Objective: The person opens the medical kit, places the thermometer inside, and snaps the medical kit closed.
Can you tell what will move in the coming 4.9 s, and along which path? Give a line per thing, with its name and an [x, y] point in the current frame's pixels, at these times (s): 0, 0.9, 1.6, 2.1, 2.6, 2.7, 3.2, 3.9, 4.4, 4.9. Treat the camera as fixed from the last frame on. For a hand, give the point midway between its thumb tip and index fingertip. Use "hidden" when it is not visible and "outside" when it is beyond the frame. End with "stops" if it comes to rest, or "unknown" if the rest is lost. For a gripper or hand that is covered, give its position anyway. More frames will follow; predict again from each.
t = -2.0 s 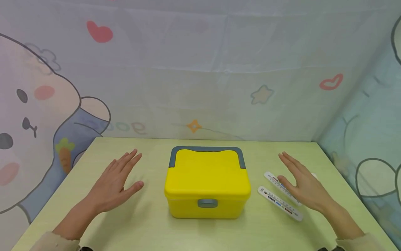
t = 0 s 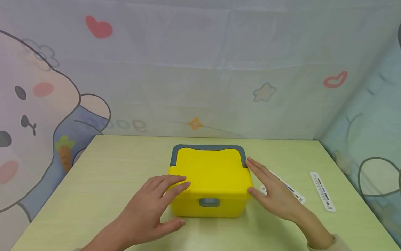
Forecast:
left hand: [188, 197] [205, 205] [209, 204] [209, 199] [205, 199] stops

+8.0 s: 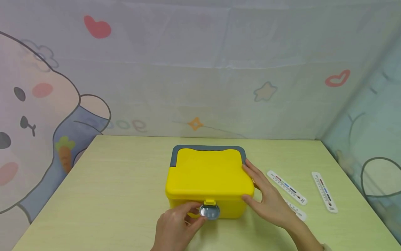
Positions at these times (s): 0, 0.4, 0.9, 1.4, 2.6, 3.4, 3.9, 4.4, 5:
left hand: [204, 207] [204, 207] [193, 203] [176, 184] [176, 176] [176, 175] [176, 170] [173, 166] [170, 158]

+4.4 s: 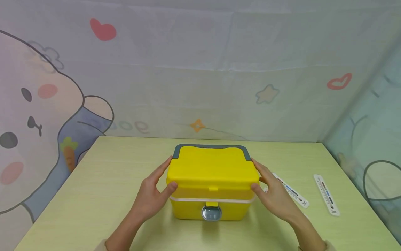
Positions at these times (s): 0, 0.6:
right hand: [246, 168] [251, 160]

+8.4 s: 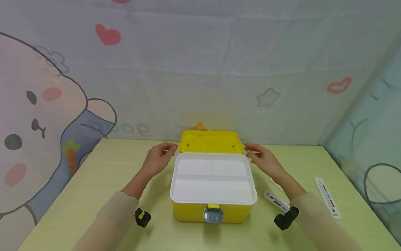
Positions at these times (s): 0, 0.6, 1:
left hand: [177, 145] [179, 151] [178, 161]
right hand: [241, 147] [247, 152] [260, 158]

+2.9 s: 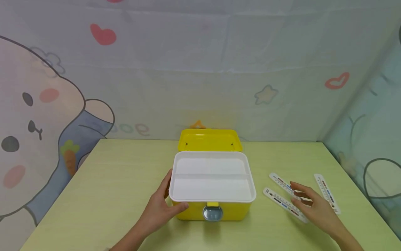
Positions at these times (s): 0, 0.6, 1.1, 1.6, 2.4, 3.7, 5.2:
white thermometer: [286, 205] [286, 205] [286, 205] [285, 204] [286, 199] [289, 180] [271, 162]
right hand: [283, 187] [282, 195] [280, 199] [280, 201] [282, 199] [285, 179] [269, 163]

